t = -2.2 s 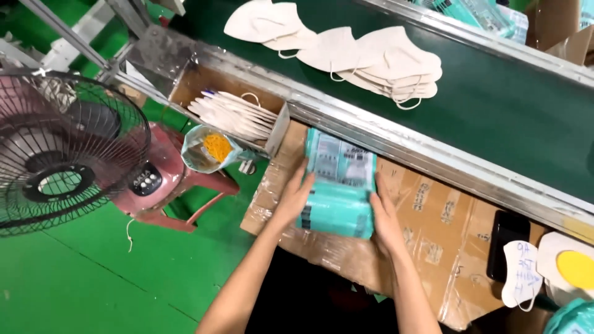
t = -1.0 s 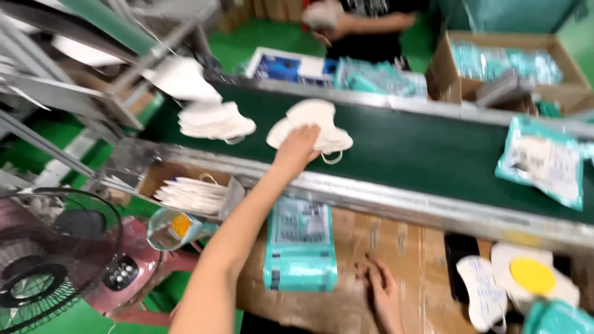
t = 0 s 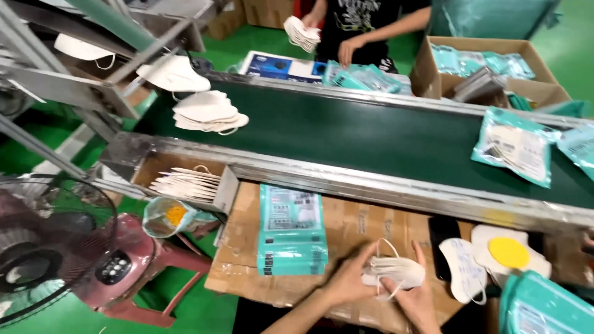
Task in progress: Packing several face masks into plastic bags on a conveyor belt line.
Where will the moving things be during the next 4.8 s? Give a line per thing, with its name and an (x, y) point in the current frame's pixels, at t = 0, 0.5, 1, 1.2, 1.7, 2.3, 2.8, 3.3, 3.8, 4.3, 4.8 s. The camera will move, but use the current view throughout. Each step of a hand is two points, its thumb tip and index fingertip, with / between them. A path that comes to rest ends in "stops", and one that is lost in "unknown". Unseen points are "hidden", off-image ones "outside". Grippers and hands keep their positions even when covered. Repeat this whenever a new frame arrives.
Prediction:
bunch of white face masks: (394, 272) (399, 271) (332, 237) (322, 241) (354, 264) (387, 240) (372, 269) (386, 285) (385, 293) hidden hidden
teal plastic mask bag: hidden hidden (289, 210) (289, 220) (345, 207) (370, 208) (374, 261) (388, 280) (388, 289) (473, 164) (473, 164)
bunch of white face masks: (208, 112) (208, 112) (208, 112) (208, 112) (208, 112) (208, 112) (208, 112) (208, 112) (208, 112) (302, 131) (382, 163)
left hand: (386, 296)/(375, 240) (364, 283)/(363, 257) (295, 226)/(296, 224) (315, 241)/(317, 229) (346, 255)/(351, 248) (371, 245)/(367, 238) (388, 274)/(391, 256) (358, 242)/(363, 238) (380, 260)/(379, 253) (266, 133)/(268, 117) (355, 163)/(365, 155)
right hand: (383, 287)/(417, 247) (410, 280)/(409, 274) (350, 233)/(346, 229) (334, 231)/(335, 224) (365, 247)/(375, 236) (395, 257)/(406, 248) (396, 279)/(404, 267) (433, 265)/(434, 259) (404, 274)/(410, 268) (415, 209)/(421, 194) (418, 228)/(432, 203)

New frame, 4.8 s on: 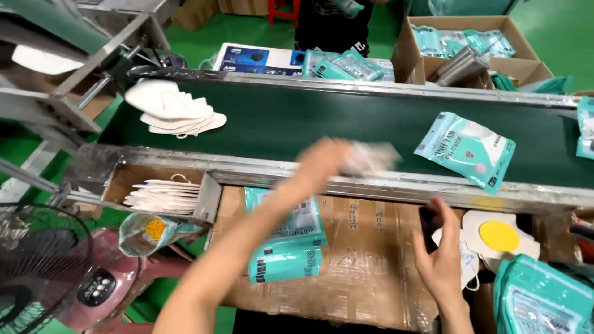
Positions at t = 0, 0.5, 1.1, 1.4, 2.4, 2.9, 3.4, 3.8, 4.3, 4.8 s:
bunch of white face masks: (367, 158) (393, 263) (387, 253) (311, 255) (343, 275) (338, 272) (335, 268) (339, 265) (347, 260) hidden
teal plastic mask bag: (290, 218) (290, 218) (289, 223) (276, 220) (325, 227) (330, 247) (335, 266) (349, 274) (359, 248) (482, 153)
bunch of white face masks: (181, 113) (181, 113) (181, 113) (181, 113) (181, 113) (181, 113) (181, 113) (181, 113) (181, 113) (312, 147)
left hand: (338, 160)/(349, 151) (385, 295)/(369, 230) (296, 256)/(296, 245) (295, 248)/(294, 241) (328, 269)/(324, 256) unknown
right hand: (410, 228)/(423, 201) (385, 282)/(412, 241) (404, 255)/(402, 245) (331, 242)/(330, 232) (347, 254)/(365, 232) unknown

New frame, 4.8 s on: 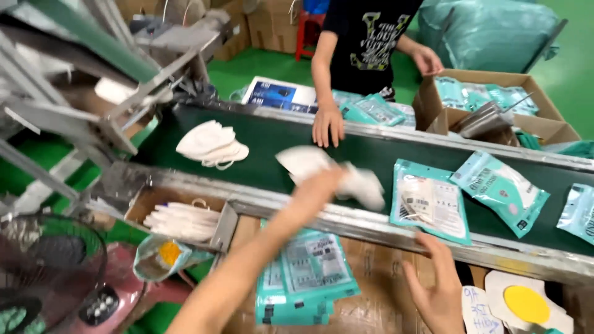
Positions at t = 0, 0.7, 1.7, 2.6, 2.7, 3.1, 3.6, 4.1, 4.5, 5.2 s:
bunch of white face masks: (332, 176) (431, 323) outside (371, 323) outside outside (405, 312) (381, 316) (343, 304) (347, 323)
teal plastic mask bag: (317, 264) (317, 264) (306, 260) (384, 260) (362, 269) (351, 272) (417, 259) (385, 272) (325, 262) (359, 321)
left hand: (336, 186)/(346, 172) outside/(396, 280) (338, 311)/(344, 303) (354, 314)/(345, 289) (332, 295)/(326, 270) (313, 270)/(325, 272) (337, 332)/outside outside/(334, 295) (333, 293)/(323, 278) outside/(352, 298)
right hand: (405, 262)/(412, 240) (401, 332)/(434, 292) (342, 299)/(345, 271) (387, 308)/(389, 298) (378, 309)/(384, 299) (382, 313)/(384, 303) (432, 293)/(423, 287) (410, 298)/(403, 293) (365, 315)/(363, 300) unknown

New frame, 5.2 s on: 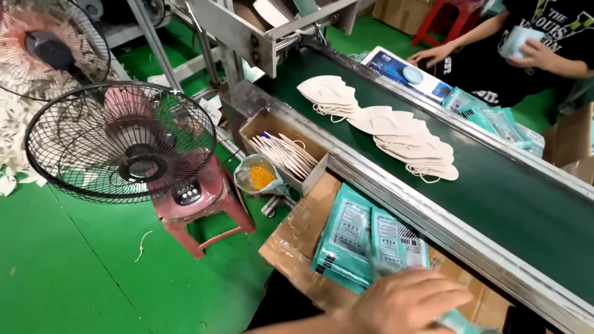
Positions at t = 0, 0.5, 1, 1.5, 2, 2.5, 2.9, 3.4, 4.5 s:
bunch of white face masks: (430, 325) outside outside hidden hidden hidden hidden hidden hidden
teal plastic mask bag: (450, 320) outside outside outside stops
bunch of white face masks: (408, 141) (408, 141) (408, 141) (421, 134) outside outside outside outside (442, 307)
teal plastic mask bag: (399, 243) (399, 243) (399, 243) (399, 243) (399, 243) (399, 243) (425, 283) (436, 284) (444, 264)
left hand: (456, 333)/(460, 296) (437, 310)/(440, 299) (450, 315)/(452, 313) (430, 154)/(441, 142) outside/(504, 309) outside/(467, 327) (412, 313)/(412, 310) (423, 333)/(424, 325) (418, 296)/(414, 287)

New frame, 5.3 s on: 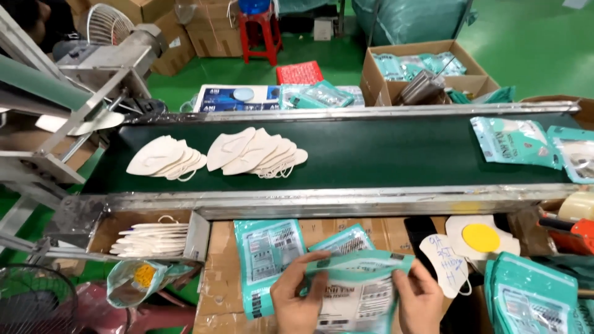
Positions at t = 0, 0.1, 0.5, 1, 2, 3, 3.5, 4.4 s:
teal plastic mask bag: (357, 292) (357, 302) (357, 289) (544, 142) stops
bunch of white face masks: (255, 152) (255, 152) (255, 152) (249, 151) (396, 272) (415, 288) (389, 305) (360, 256)
teal plastic mask bag: (343, 243) (343, 243) (343, 243) (343, 243) (343, 243) (349, 260) (358, 251) (356, 243)
left hand: (325, 275)/(322, 261) (322, 274)/(323, 264) (336, 275)/(334, 274) (261, 159)/(263, 146) (388, 301)/(366, 237) (364, 298)/(367, 291) (360, 281)/(363, 271) (354, 276)/(351, 268)
right hand: (395, 274)/(394, 261) (402, 272)/(401, 269) (382, 267)/(381, 264) (393, 221)/(401, 201) (389, 300)/(421, 245) (431, 286)/(427, 274) (392, 294)/(397, 294) (376, 288)/(367, 283)

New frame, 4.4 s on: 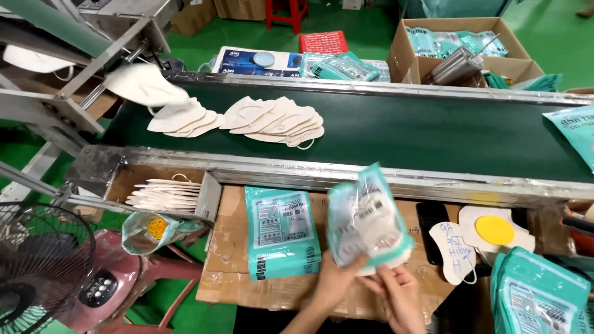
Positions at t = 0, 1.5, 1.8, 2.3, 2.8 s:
bunch of white face masks: (373, 232) (365, 265) hidden hidden hidden
teal plastic mask bag: (368, 221) (373, 267) (466, 145) (496, 137) (496, 137)
bunch of white face masks: (274, 121) (274, 121) (274, 120) (404, 237) (395, 255)
left hand: (363, 252)/(360, 244) (350, 239)/(349, 235) (305, 141)/(289, 94) (391, 247)/(411, 233) (387, 287)/(373, 226)
right hand: (383, 266)/(374, 261) (380, 247)/(384, 236) (432, 164)/(461, 137) (401, 250)/(410, 217) (384, 271)/(420, 227)

